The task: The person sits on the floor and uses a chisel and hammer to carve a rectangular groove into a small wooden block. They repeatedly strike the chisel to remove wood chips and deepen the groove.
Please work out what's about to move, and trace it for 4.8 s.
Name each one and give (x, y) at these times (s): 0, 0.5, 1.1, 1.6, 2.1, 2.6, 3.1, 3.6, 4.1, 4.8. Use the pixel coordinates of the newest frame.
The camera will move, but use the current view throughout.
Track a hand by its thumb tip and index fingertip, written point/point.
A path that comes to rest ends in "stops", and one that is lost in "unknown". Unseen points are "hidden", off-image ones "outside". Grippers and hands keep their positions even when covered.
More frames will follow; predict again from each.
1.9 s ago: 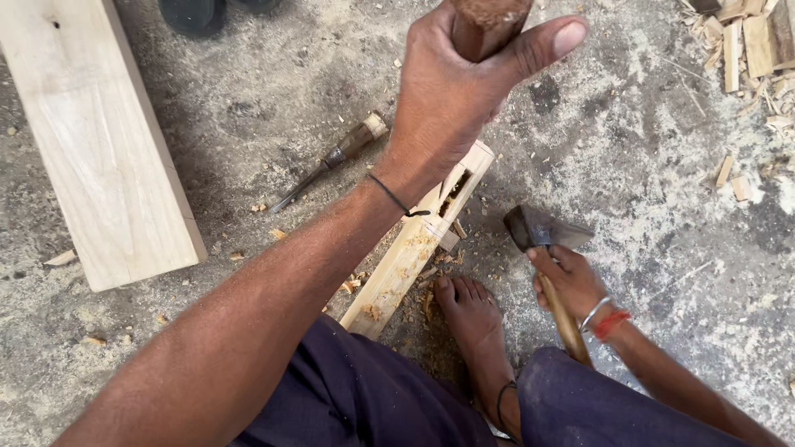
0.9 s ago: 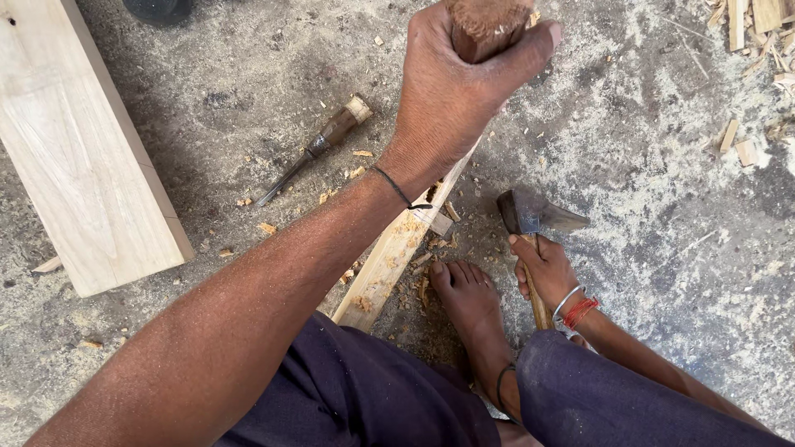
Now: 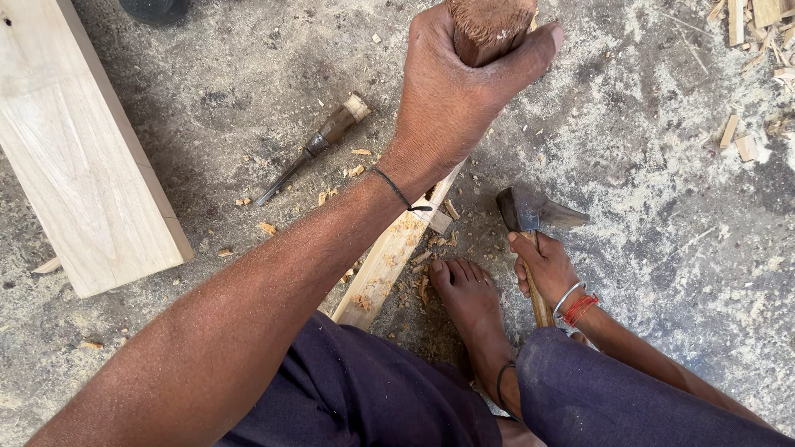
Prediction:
large chisel with thick mushroomed wooden handle: (487, 30) (492, 29) (494, 50) (517, 81) (527, 96) (547, 99) (517, 107) (547, 121) (523, 22) (517, 56)
adze-style hammer with wooden handle: (527, 236) (527, 235) (526, 233) (629, 155) (692, 36) (697, 34) (644, 81) (712, 77) (725, 101) outside
left hand: (552, 48)/(529, 59) (556, 49)/(541, 48) (552, 76)/(533, 71) (562, 107)/(546, 74) (566, 123)/(552, 78) (580, 126)/(567, 69) (547, 129)/(535, 99) (603, 102)/(581, 95) (574, 58)/(553, 19) (582, 86)/(564, 39)
right hand: (511, 237)/(514, 257) (511, 236)/(514, 258) (538, 226)/(506, 250) (445, 276)/(440, 258) (450, 276)/(443, 257) (457, 274)/(447, 255) (459, 274)/(450, 255) (460, 275)/(454, 253) stops

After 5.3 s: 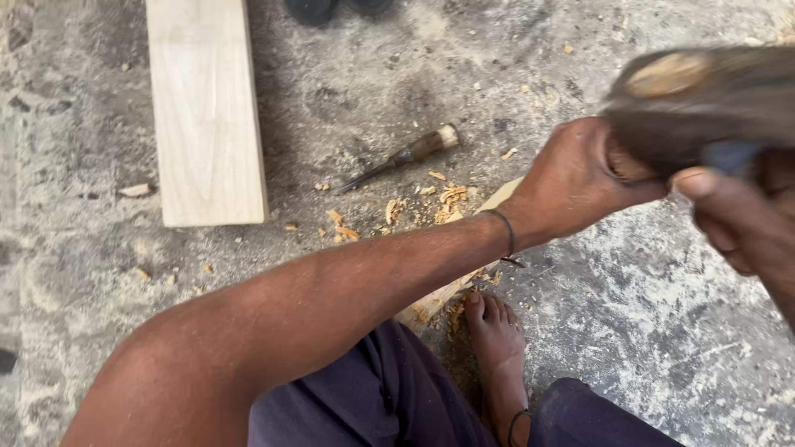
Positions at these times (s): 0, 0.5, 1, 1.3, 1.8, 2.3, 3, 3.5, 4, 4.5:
large chisel with thick mushroomed wooden handle: (625, 161) (617, 171) (653, 111) (651, 95) (668, 124) (660, 141) (601, 181) (686, 101) (637, 132) (627, 172)
adze-style hammer with wooden handle: (727, 139) (716, 169) (779, 378) (787, 416) (777, 373) (768, 332) (687, 182) (794, 390) (715, 104) (727, 161)
left hand: (676, 194)/(662, 152) (646, 201)/(638, 161) (686, 159)/(677, 105) (685, 143)/(667, 107) (694, 170)/(679, 117) (682, 182)/(667, 124) (642, 211)/(643, 153) (707, 161)/(686, 136) (667, 171)/(656, 134) (654, 201)/(644, 162)

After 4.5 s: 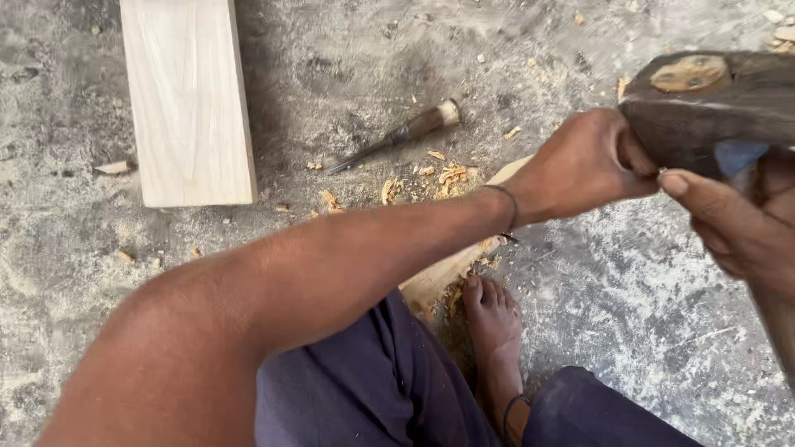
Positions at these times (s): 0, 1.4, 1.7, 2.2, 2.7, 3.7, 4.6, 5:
large chisel with thick mushroomed wooden handle: (636, 154) (675, 85) (685, 101) (706, 129) (680, 112) (673, 116) (657, 80) (665, 75)
adze-style hammer with wooden handle: (735, 143) (717, 253) outside (781, 347) outside (792, 377) (746, 240) (752, 267)
left hand: (663, 185)/(654, 143) (705, 140)/(678, 99) (707, 155)/(683, 109) (716, 179)/(709, 112) (711, 151)/(696, 110) (685, 168)/(671, 124) (687, 128)/(680, 121) (694, 121)/(673, 60)
right hand: (478, 303)/(480, 285) (503, 263)/(511, 257) (482, 305)/(482, 287) (482, 301)/(484, 281) (480, 298)/(482, 281) (481, 305)/(484, 286) (708, 212)/(705, 245) (705, 233)/(704, 254)

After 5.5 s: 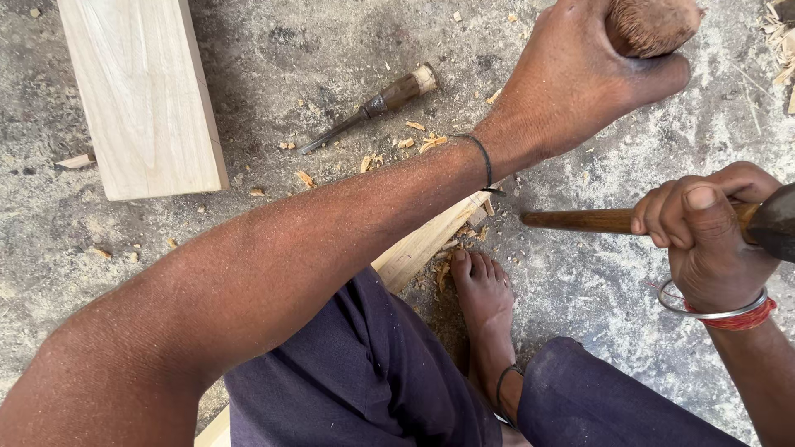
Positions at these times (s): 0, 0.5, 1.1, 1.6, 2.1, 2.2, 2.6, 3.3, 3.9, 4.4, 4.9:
large chisel with thick mushroomed wooden handle: (651, 25) (651, 32) (662, 66) (644, 90) (601, 141) (639, 21) outside (685, 81) (730, 105) (741, 120) (744, 119)
adze-style hammer with wooden handle: (743, 222) (739, 211) hidden hidden (751, 150) (747, 212) (725, 226) (730, 233) (764, 240) (771, 240) (773, 240)
left hand: (684, 76)/(661, 7) (688, 82)/(660, 39) (688, 118)/(658, 76) (658, 140)/(649, 80) (656, 142)/(634, 136) (666, 88)/(650, 85) (633, 14)/(605, 5) (717, 134)/(730, 56) (730, 157)/(745, 100) (737, 174)/(760, 98) (733, 179)/(768, 90)
right hand: (688, 191)/(686, 211) (506, 230)/(515, 220) (473, 274)/(472, 252) (477, 274)/(480, 257) (685, 189)/(683, 190) (675, 206)/(688, 221) (671, 190)/(670, 230) (689, 198)/(677, 231) (723, 197)/(709, 226) (731, 194)/(715, 220) (732, 193)/(714, 222)

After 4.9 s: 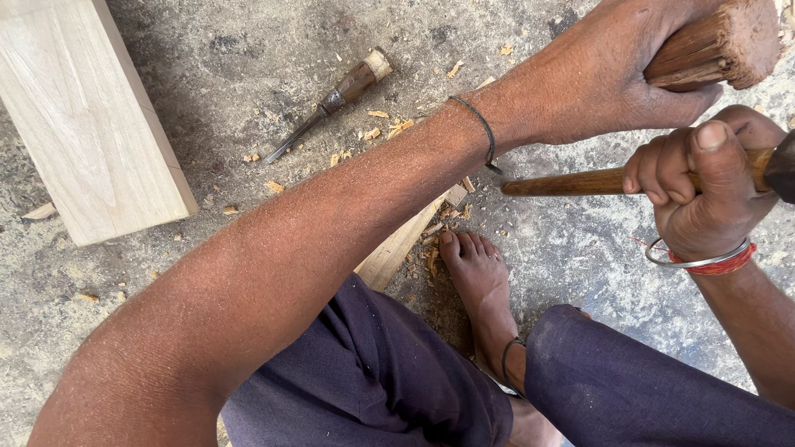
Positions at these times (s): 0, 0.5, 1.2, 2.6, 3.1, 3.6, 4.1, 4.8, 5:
large chisel with thick mushroomed wooden handle: (711, 50) (710, 41) (706, 31) (659, 25) (599, 37) (574, 70) (568, 63) (662, 34) (677, 55)
adze-style hammer with wooden handle: (755, 171) (756, 173) (751, 172) (774, 147) (734, 54) (693, 69) (694, 66) (722, 168) (718, 161)
left hand: (708, 115)/(732, 15) (709, 107)/outside (702, 102)/outside (654, 91)/(682, 9) (620, 94)/(638, 50) (589, 117)/(619, 64) (577, 123)/(574, 100) (648, 90)/(660, 22) (666, 113)/(690, 13)
right hand: (708, 129)/(695, 162) (708, 134)/(695, 167) (697, 130)/(684, 170) (462, 253)/(454, 235) (464, 258)/(451, 232) (449, 247)/(456, 233) (450, 250)/(453, 233) (665, 156)/(662, 183) (615, 161)/(621, 168)

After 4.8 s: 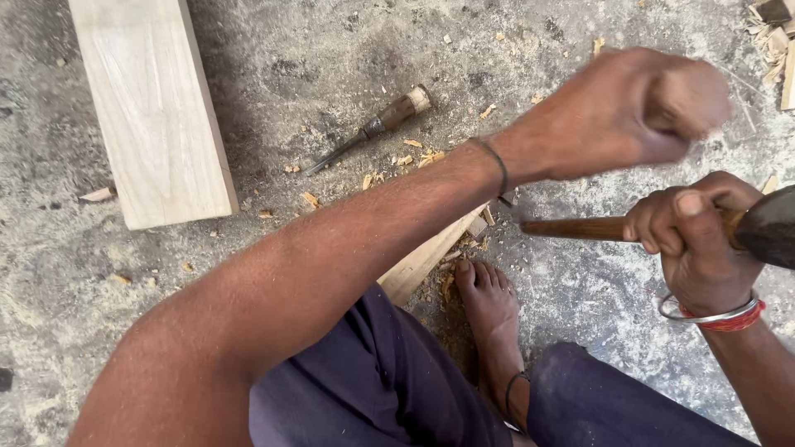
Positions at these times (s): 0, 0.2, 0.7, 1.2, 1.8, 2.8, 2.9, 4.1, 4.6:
large chisel with thick mushroomed wooden handle: (683, 102) (696, 121) (722, 127) (648, 107) (647, 111) (647, 75) (659, 86) (716, 120) (740, 130)
adze-style hammer with wooden handle: (735, 230) (731, 222) (750, 292) (765, 136) (768, 300) (721, 238) (719, 235) (748, 234) (753, 232)
left hand: (667, 150)/(682, 91) (683, 172)/(710, 86) (690, 171)/(725, 101) (652, 158)/(672, 115) (633, 160)/(639, 126) (650, 134)/(650, 73) (655, 143)/(663, 77) (707, 170)/(730, 110) (727, 178)/(743, 94)
right hand: (681, 213)/(676, 238) (632, 211)/(637, 218) (479, 290)/(473, 269) (473, 286)/(469, 266) (474, 284)/(469, 263) (666, 207)/(665, 233) (665, 202)/(663, 230) (694, 194)/(687, 223) (698, 191)/(677, 242)

